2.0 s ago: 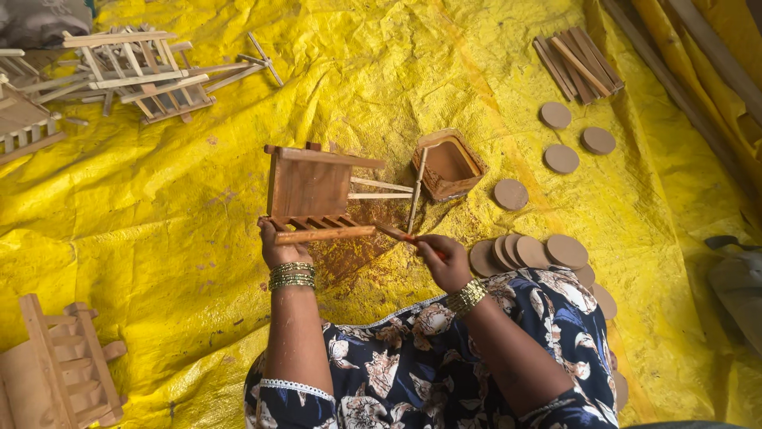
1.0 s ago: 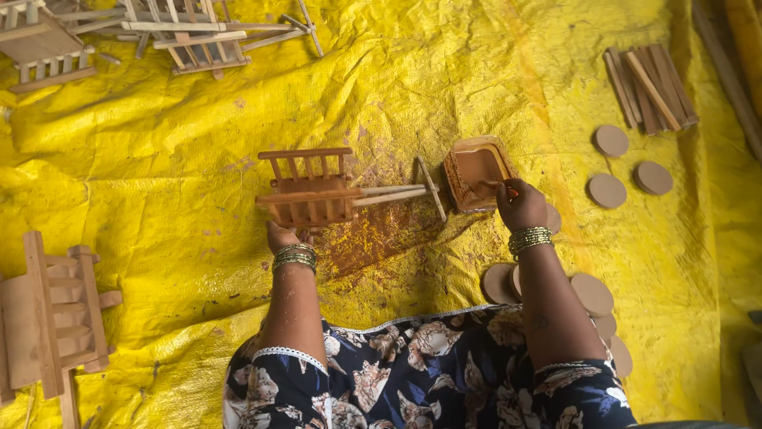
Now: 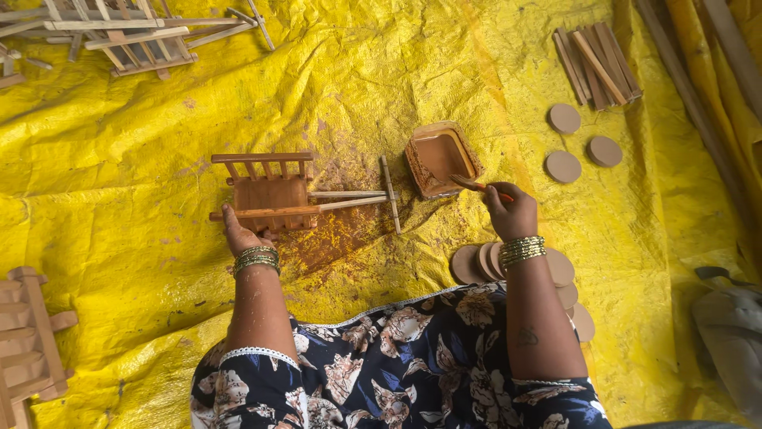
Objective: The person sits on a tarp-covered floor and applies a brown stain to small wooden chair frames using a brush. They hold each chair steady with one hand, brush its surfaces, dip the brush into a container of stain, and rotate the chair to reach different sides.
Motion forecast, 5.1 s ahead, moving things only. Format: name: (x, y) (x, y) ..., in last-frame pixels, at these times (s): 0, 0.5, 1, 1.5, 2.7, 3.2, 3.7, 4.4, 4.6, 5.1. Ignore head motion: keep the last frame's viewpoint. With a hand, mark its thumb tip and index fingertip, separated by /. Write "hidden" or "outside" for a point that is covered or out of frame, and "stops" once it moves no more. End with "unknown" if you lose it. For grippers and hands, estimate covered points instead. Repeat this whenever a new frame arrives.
brown-stained wooden toy cart frame: (274, 197) (273, 199) (275, 202) (267, 176) (266, 154) (256, 157) (251, 160) (256, 156) (260, 154) (247, 168)
paintbrush with orange-red handle: (481, 188) (489, 188) (497, 186) (441, 204) (352, 209) (375, 219) (397, 223) (365, 220) (348, 214) (375, 212)
left hand: (222, 205)/(231, 215) (234, 201)/(237, 214) (293, 200)/(291, 222) (278, 196)/(239, 201) (293, 199)/(241, 184) (286, 200)/(232, 187) (284, 202)/(227, 189) (290, 199)/(234, 189) (292, 203)/(238, 190) (283, 202)/(229, 202)
right hand: (488, 189)/(489, 189) (497, 188)/(499, 187) (520, 183)/(512, 185) (476, 208)/(463, 210) (369, 231)/(364, 218) (390, 242)/(387, 229) (404, 237)/(400, 227) (383, 236)/(380, 226) (365, 232)/(362, 222) (389, 225)/(389, 216)

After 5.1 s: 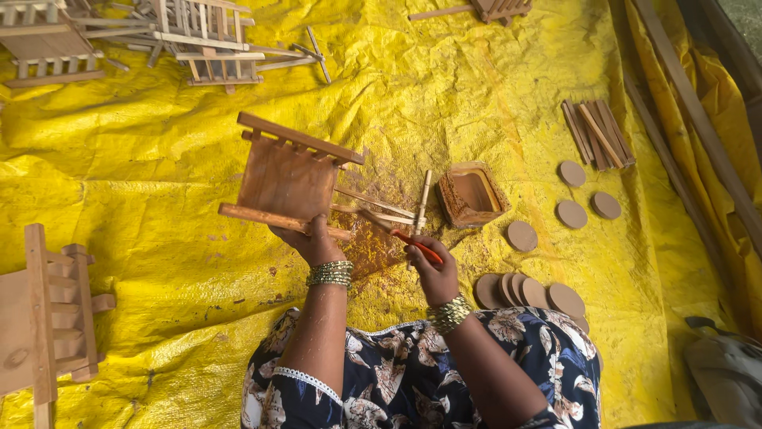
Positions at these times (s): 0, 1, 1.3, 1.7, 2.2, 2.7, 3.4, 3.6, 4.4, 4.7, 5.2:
brown-stained wooden toy cart frame: (290, 181) (284, 194) (286, 193) (290, 200) (315, 220) (304, 224) (312, 221) (300, 217) (318, 191) (327, 190) (329, 188)
paintbrush with orange-red handle: (400, 236) (413, 244) (399, 247) (429, 241) (501, 213) (497, 211) (519, 214) (492, 225) (455, 240) (407, 231) (423, 236)
left hand: (319, 216)/(267, 210) (314, 216)/(266, 223) (318, 220)/(271, 222) (311, 213)/(273, 226) (320, 221)/(285, 228) (311, 231)/(279, 237) (321, 230)/(280, 239) (314, 231)/(272, 237) (337, 223)/(286, 222) (349, 224)/(295, 218) (351, 226)/(298, 212)
right hand: (413, 249)/(412, 241) (416, 248)/(413, 245) (403, 256)/(400, 251) (436, 254)/(435, 247) (503, 213)/(505, 213) (505, 212)/(506, 213) (523, 222)/(524, 216) (496, 239)/(493, 226) (472, 244)/(465, 240) (423, 240)/(417, 234) (437, 243)/(432, 239)

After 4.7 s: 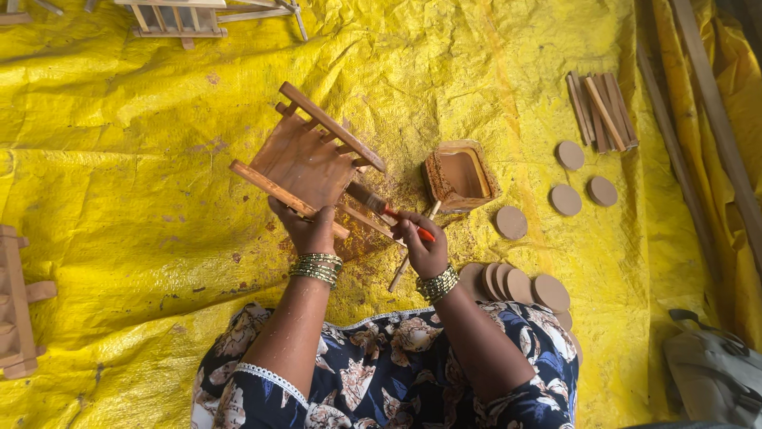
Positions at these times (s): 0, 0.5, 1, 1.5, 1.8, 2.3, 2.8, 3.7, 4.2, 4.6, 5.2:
brown-stained wooden toy cart frame: (304, 166) (306, 164) (286, 160) (280, 159) (275, 158) (286, 157) (281, 157) (299, 160) (295, 159) (287, 155) (304, 191)
paintbrush with orange-red handle: (389, 212) (406, 220) (400, 219) (400, 220) (423, 220) (410, 226) (405, 223) (387, 222) (413, 225) (428, 221) (482, 225)
left hand: (327, 204)/(269, 195) (328, 206)/(272, 189) (312, 205)/(256, 186) (308, 206)/(251, 190) (307, 206)/(250, 194) (315, 207)/(263, 192) (311, 207)/(254, 193) (326, 211)/(271, 191) (318, 209)/(266, 191) (311, 206)/(253, 187) (311, 205)/(275, 199)
right hand: (406, 224)/(400, 216) (420, 228)/(415, 223) (413, 232)/(409, 224) (414, 232)/(409, 224) (431, 228)/(428, 221) (416, 230)/(416, 225) (413, 231)/(410, 223) (405, 231)/(400, 224) (421, 229)/(417, 226) (432, 222)/(433, 217) (494, 226)/(489, 220)

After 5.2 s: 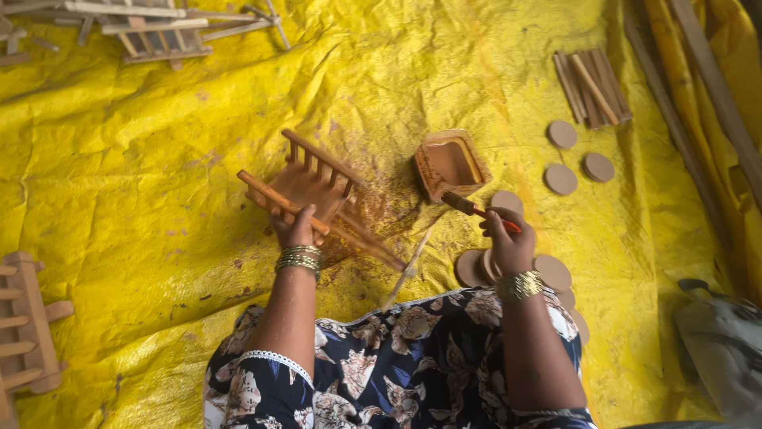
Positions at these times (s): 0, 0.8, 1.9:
brown-stained wooden toy cart frame: (304, 195) (293, 210) (352, 204)
paintbrush with orange-red handle: (480, 212) (457, 182) (478, 188)
left hand: (311, 208)/(277, 206) (379, 289)/(383, 274) (272, 198)/(273, 182)
right hand: (491, 212)/(487, 207) (455, 176)/(459, 175) (491, 176)/(491, 177)

